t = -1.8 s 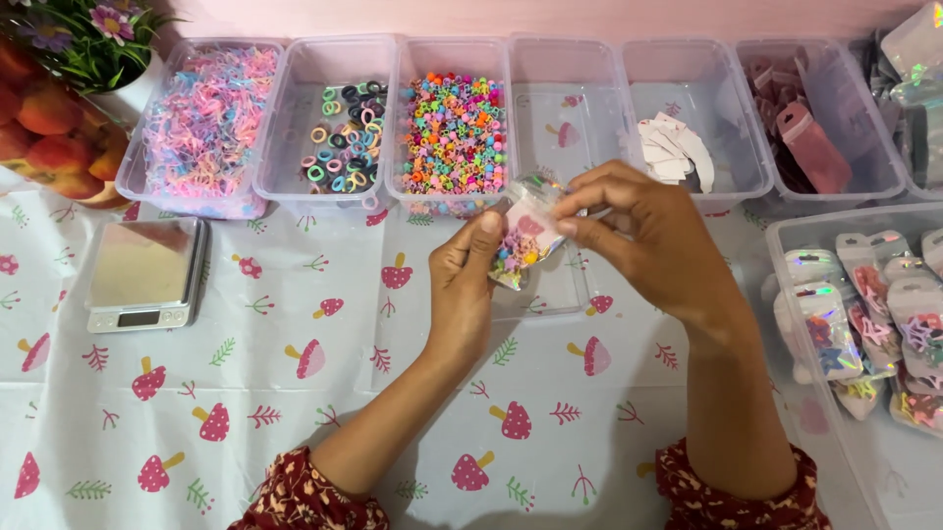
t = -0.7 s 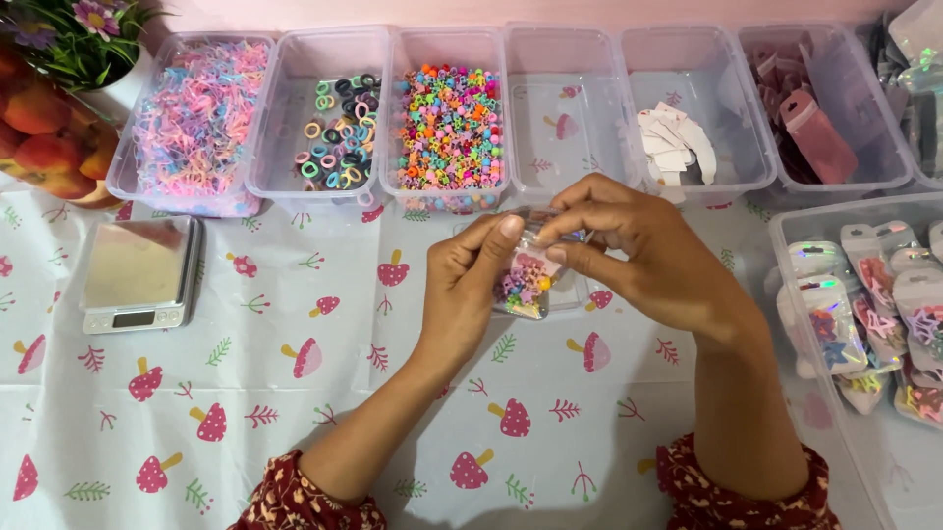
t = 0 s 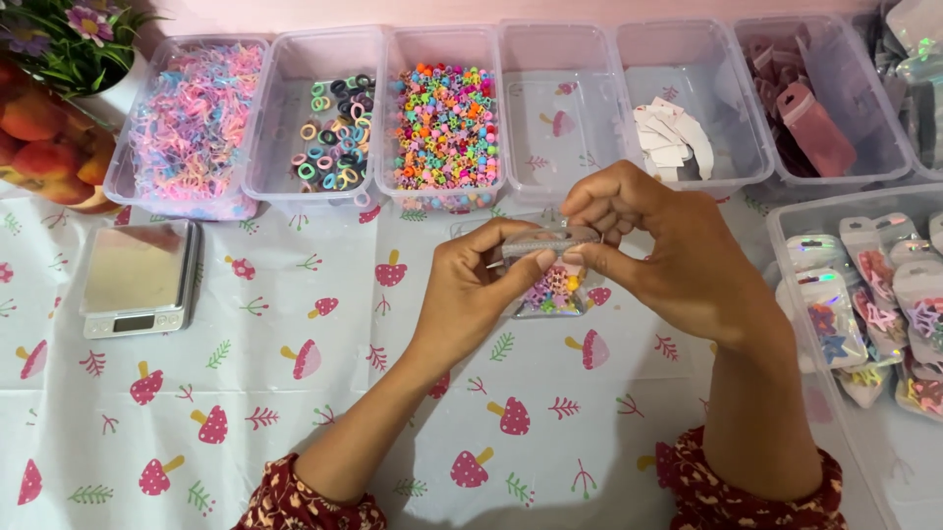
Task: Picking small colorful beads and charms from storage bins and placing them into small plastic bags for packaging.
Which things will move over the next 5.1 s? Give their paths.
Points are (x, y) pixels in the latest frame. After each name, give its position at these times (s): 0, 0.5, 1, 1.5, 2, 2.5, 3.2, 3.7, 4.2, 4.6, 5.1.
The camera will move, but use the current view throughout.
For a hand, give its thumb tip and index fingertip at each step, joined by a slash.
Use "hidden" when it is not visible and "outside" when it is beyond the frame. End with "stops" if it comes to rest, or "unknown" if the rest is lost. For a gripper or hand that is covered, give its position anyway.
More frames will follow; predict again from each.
clear pouch of beads with pink card: (547, 274) (543, 266) (575, 205) (908, 176) (928, 311) stops
small holographic zip pouch: hidden hidden hidden hidden hidden hidden (935, 103) outside (584, 210) (521, 205) (567, 255)
left hand: (551, 255)/(552, 239) (537, 249)/(541, 233) (477, 222)/(464, 180) (467, 222)/(470, 183) (472, 225)/(471, 183) (474, 227)/(467, 187) (456, 237)/(464, 187) (661, 289)/(680, 237) (585, 251)/(573, 127) (475, 206)/(496, 169) (555, 244)/(585, 211)
right hand: (567, 258)/(573, 216) (557, 252)/(552, 224) (614, 198)/(595, 171) outside outside outside/(942, 156) outside outside (592, 194)/(584, 186) (586, 206)/(583, 164) (602, 211)/(613, 188)

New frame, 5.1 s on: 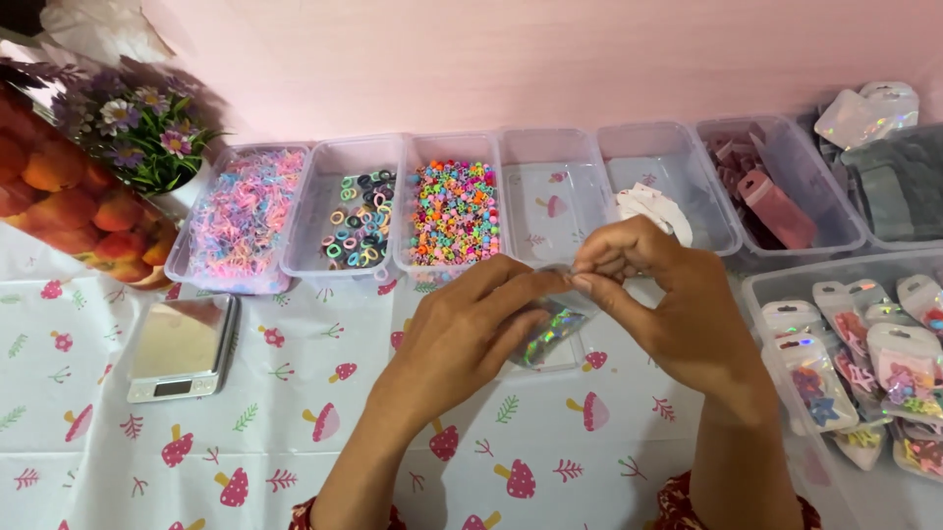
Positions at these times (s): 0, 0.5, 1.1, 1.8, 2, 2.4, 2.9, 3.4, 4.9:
small holographic zip pouch: (551, 319) (532, 317) (527, 298) (514, 249) (419, 260) (423, 310) (424, 311) (425, 315) (447, 316)
pinch of colorful beads: hidden hidden hidden hidden hidden hidden (447, 233) (501, 308) (522, 362)
left hand: (540, 311)/(563, 284) (522, 289)/(525, 291) (525, 276)/(575, 271) (510, 258)/(535, 228) (396, 239)/(439, 225) (388, 284)/(446, 279) (395, 284)/(452, 286) (394, 285)/(449, 286) (406, 289)/(470, 290)
right hand: (578, 283)/(584, 265) (574, 302)/(545, 298) (557, 301)/(547, 296) (554, 300)/(535, 249) (568, 274)/(554, 239) (462, 243)/(451, 235) (460, 244)/(451, 241) (513, 316)/(497, 304) (491, 294)/(478, 286)

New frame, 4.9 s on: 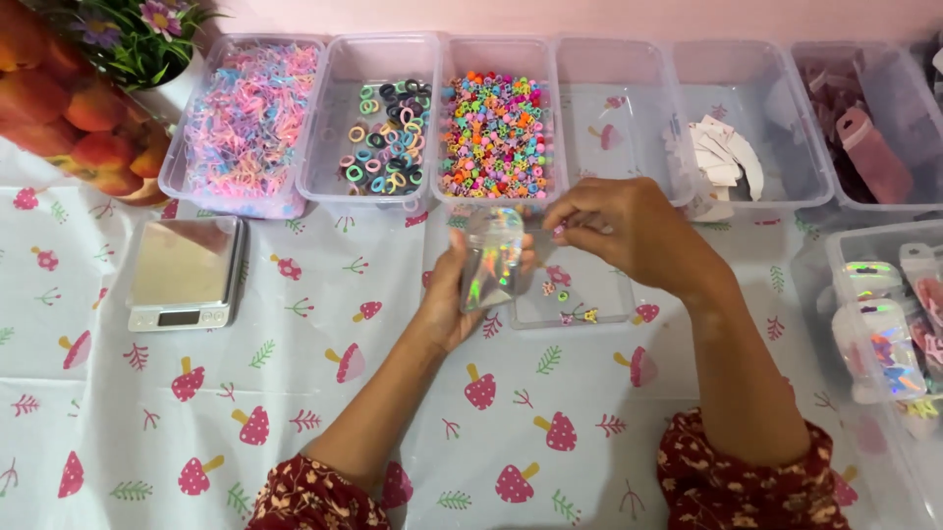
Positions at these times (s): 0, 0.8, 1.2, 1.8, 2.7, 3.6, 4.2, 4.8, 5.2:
small holographic zip pouch: (492, 259) (520, 277) (512, 273) (529, 280) (484, 256) (528, 283) (467, 251) (513, 280) (516, 281)
left hand: (450, 226)/(518, 231) (488, 246)/(546, 251) (481, 241)/(545, 249) (497, 248)/(545, 253) (446, 225)/(508, 224) (492, 254)/(540, 259) (419, 220)/(483, 211) (476, 241)/(535, 243) (484, 243)/(548, 252)
right hand: (558, 239)/(544, 228) (615, 242)/(599, 227) (600, 259)/(589, 261) (561, 240)/(542, 231) (560, 290)/(555, 291) (554, 245)/(540, 234) (535, 263)/(522, 254) (545, 250)/(538, 246) (597, 300)/(575, 290)

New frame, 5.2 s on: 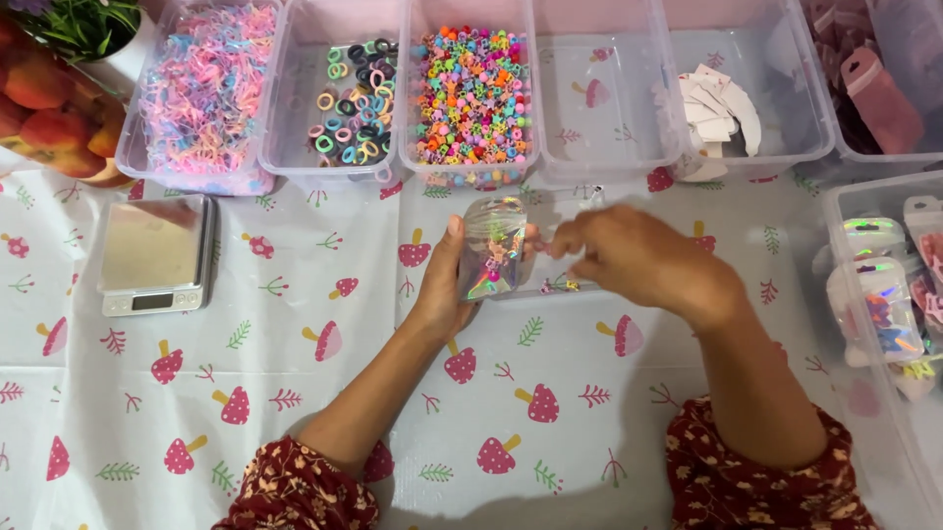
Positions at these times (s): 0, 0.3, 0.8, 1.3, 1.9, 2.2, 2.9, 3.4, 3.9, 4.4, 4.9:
small holographic zip pouch: (492, 249) (490, 250) (491, 248) (496, 251) (527, 271) (521, 267) (511, 260) (518, 262) (495, 239) (444, 216) (444, 216)
pinch of colorful beads: (560, 286) (560, 285) (555, 263) (561, 238) (537, 238) (523, 264) (512, 266) (514, 272) (489, 251) (440, 225) (437, 222)
left hand: (455, 210)/(526, 218) (453, 211)/(520, 218) (455, 211)/(519, 216) (465, 213)/(518, 211) (494, 240)/(555, 242) (490, 239)/(545, 236) (481, 232)/(526, 217) (492, 235)/(538, 222) (456, 211)/(506, 202) (393, 188)/(457, 180) (389, 185)/(458, 178)
right hand: (576, 266)/(554, 256) (579, 288)/(567, 280) (570, 266)/(558, 261) (579, 247)/(568, 242) (549, 228)/(532, 221) (607, 277)/(611, 269) (611, 257)/(609, 249) (588, 230)/(568, 229) (573, 200)/(559, 195) (457, 126)/(442, 120) (459, 143)/(447, 138)

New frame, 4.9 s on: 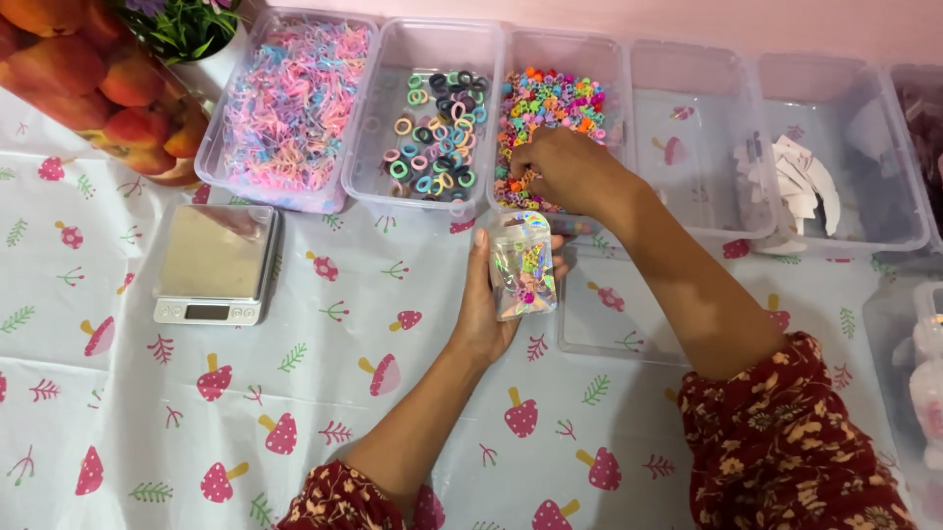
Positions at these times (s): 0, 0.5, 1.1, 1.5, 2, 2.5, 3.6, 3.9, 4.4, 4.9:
small holographic zip pouch: (523, 265) (523, 266) (526, 266) (527, 271) (545, 287) (615, 330) (576, 292) (580, 296) (582, 298) (596, 309)
pinch of colorful beads: (528, 277) (528, 279) (530, 282) (532, 286) (547, 307) (609, 351) hidden hidden hidden hidden
pinch of teal and pink beads: hidden hidden (543, 176) (654, 205) (723, 257) (683, 295) hidden hidden hidden hidden
left hand: (475, 228)/(540, 227) (476, 228)/(544, 230) (479, 229)/(549, 233) (486, 237)/(547, 229) (506, 255)/(560, 244) (592, 299)/(651, 290) (532, 254)/(607, 256) (535, 256)/(611, 258) (539, 259)/(607, 253) (565, 273)/(621, 271)
right hand: (536, 188)/(525, 182) (553, 189)/(541, 194) (561, 182)/(548, 181) (659, 208)/(646, 199) (729, 262)/(720, 251) (675, 307)/(648, 280) (726, 278)/(702, 276) (730, 280)/(697, 276) (729, 280)/(701, 277) (708, 277)/(684, 276)

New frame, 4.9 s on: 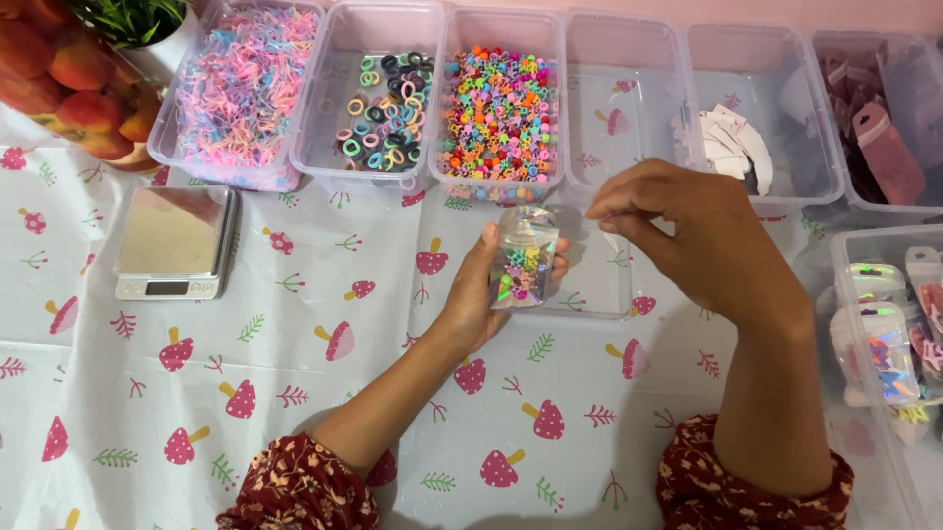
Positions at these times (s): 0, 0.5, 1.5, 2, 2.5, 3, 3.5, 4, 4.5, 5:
small holographic zip pouch: (525, 259) (532, 267) (554, 244) (630, 222) (619, 220) (616, 221) (632, 213) (604, 254) stops
small red thank-you card: hidden hidden hidden (735, 122) (737, 134) (765, 124) (773, 96) (636, 194) (608, 257) (603, 266)
left hand: (490, 224)/(550, 225) (504, 235)/(561, 234) (517, 199)/(576, 209) (598, 174)/(658, 195) (592, 177)/(645, 199) (591, 178)/(643, 201) (603, 176)/(662, 193) (563, 207)/(645, 218) (584, 212)/(647, 231) (580, 211)/(639, 220)
right hand: (610, 216)/(589, 217) (576, 220)/(561, 210) (775, 146)/(776, 142) (744, 146)/(738, 122) (763, 135)/(762, 127) (786, 122)/(770, 108) (794, 77)/(781, 62) (657, 178)/(665, 174) (640, 246)/(617, 246) (641, 255)/(623, 248)

